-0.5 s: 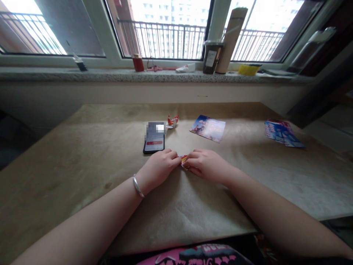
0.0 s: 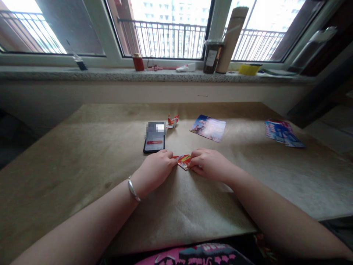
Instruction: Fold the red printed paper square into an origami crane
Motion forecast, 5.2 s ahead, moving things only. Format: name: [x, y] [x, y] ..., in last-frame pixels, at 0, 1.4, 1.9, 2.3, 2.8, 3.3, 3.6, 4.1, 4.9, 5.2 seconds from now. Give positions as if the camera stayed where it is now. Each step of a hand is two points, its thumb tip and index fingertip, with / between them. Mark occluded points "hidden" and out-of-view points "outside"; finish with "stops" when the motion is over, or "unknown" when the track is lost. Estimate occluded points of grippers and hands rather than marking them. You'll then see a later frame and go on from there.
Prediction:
red printed origami paper: [184, 161] [187, 160] [188, 160] [188, 159] [189, 157] stops
left hand: [174, 164]/[176, 165] [180, 167]/[190, 163] [178, 169]/[190, 164] [178, 169]/[186, 166] [181, 170]/[191, 161] [184, 173]/[195, 167] [182, 172]/[194, 166] [181, 171]/[194, 169] [182, 172]/[194, 166] [183, 172]/[193, 164]
right hand: [192, 167]/[190, 169] [188, 160]/[182, 154] [188, 156]/[181, 151] [190, 158]/[187, 157] [189, 159]/[188, 152] [189, 155]/[191, 152] [188, 154]/[189, 149] [186, 148]/[193, 145] [187, 142]/[192, 148] [190, 150]/[194, 152]

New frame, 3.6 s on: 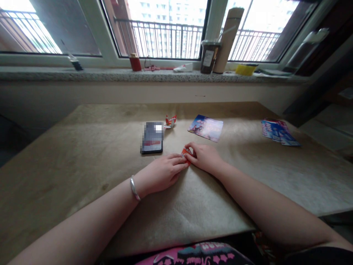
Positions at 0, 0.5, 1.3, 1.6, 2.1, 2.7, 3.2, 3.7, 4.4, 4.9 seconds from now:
left hand: [180, 172]/[192, 166] [179, 171]/[192, 168] [179, 172]/[191, 166] [180, 172]/[191, 164] [179, 171]/[190, 167] [180, 167]/[185, 164] [179, 167]/[185, 160] [177, 165]/[185, 160] [178, 165]/[185, 162] [176, 161]/[180, 156]
right hand: [186, 154]/[187, 149] [184, 148]/[191, 145] [184, 142]/[190, 148] [188, 150]/[192, 151] [191, 158]/[193, 153] [193, 156]/[192, 154] [195, 153]/[192, 153] [192, 157]/[191, 153] [192, 159]/[194, 157] [189, 157]/[191, 157]

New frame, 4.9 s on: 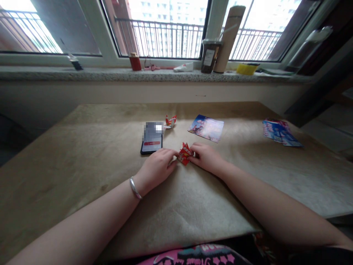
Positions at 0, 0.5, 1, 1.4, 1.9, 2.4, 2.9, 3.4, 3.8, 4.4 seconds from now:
red printed origami paper: [185, 155] [182, 157] [181, 158] [181, 158] [181, 160] [181, 160] [182, 160] [184, 156] [185, 161] [184, 162]
left hand: [176, 162]/[180, 157] [175, 160]/[179, 159] [176, 160]/[183, 160] [176, 162]/[182, 160] [174, 163]/[176, 163] [171, 164]/[170, 166] [173, 163]/[173, 163] [178, 169]/[186, 167] [179, 166]/[183, 161] [178, 166]/[179, 161]
right hand: [189, 158]/[191, 157] [185, 159]/[186, 158] [188, 158]/[183, 160] [188, 159]/[182, 160] [191, 158]/[189, 161] [192, 158]/[189, 161] [189, 159]/[189, 160] [188, 158]/[188, 154] [187, 165]/[187, 158] [187, 166]/[183, 157]

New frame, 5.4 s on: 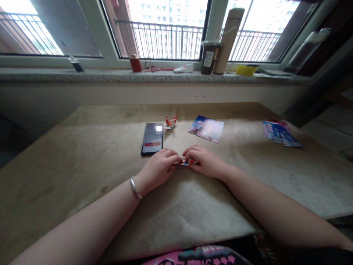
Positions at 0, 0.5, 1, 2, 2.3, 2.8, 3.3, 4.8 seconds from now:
left hand: [175, 165]/[182, 163] [180, 170]/[183, 166] [178, 163]/[180, 164] [179, 167]/[182, 169] [177, 166]/[181, 165] [176, 167]/[186, 166] [178, 163]/[178, 161] [176, 164]/[182, 164]
right hand: [190, 165]/[186, 164] [190, 169]/[185, 167] [189, 165]/[183, 162] [190, 160]/[184, 154] [189, 157]/[190, 158] [188, 160]/[191, 156] [186, 164]/[185, 150] [190, 163]/[185, 164]

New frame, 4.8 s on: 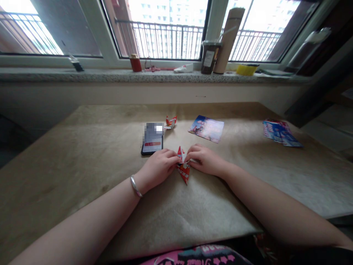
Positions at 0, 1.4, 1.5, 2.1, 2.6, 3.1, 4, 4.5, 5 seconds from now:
left hand: [176, 164]/[182, 164] [173, 166]/[172, 171] [173, 166]/[173, 171] [175, 166]/[179, 166] [176, 167]/[179, 168] [176, 167]/[180, 166] [176, 167]/[183, 167] [177, 169]/[183, 170] [176, 170]/[186, 170]
right hand: [190, 162]/[185, 164] [194, 165]/[190, 169] [194, 165]/[190, 169] [194, 164]/[190, 168] [195, 164]/[192, 166] [194, 163]/[192, 165] [189, 165]/[188, 165] [189, 167]/[190, 167] [189, 164]/[189, 164]

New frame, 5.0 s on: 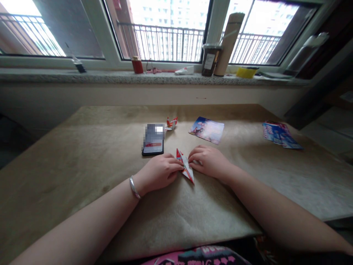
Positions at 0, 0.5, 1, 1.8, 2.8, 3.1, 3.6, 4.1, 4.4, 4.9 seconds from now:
left hand: [177, 171]/[186, 171] [178, 171]/[184, 171] [181, 169]/[181, 167] [181, 169]/[177, 170] [181, 169]/[177, 170] [180, 169]/[177, 171] [175, 167]/[176, 169] [180, 169]/[177, 171] [180, 169]/[180, 171] [179, 169]/[183, 168]
right hand: [190, 165]/[189, 165] [189, 176]/[185, 165] [193, 168]/[188, 166] [187, 170]/[188, 170] [186, 169]/[188, 168] [186, 167]/[190, 168] [188, 165]/[188, 166] stops

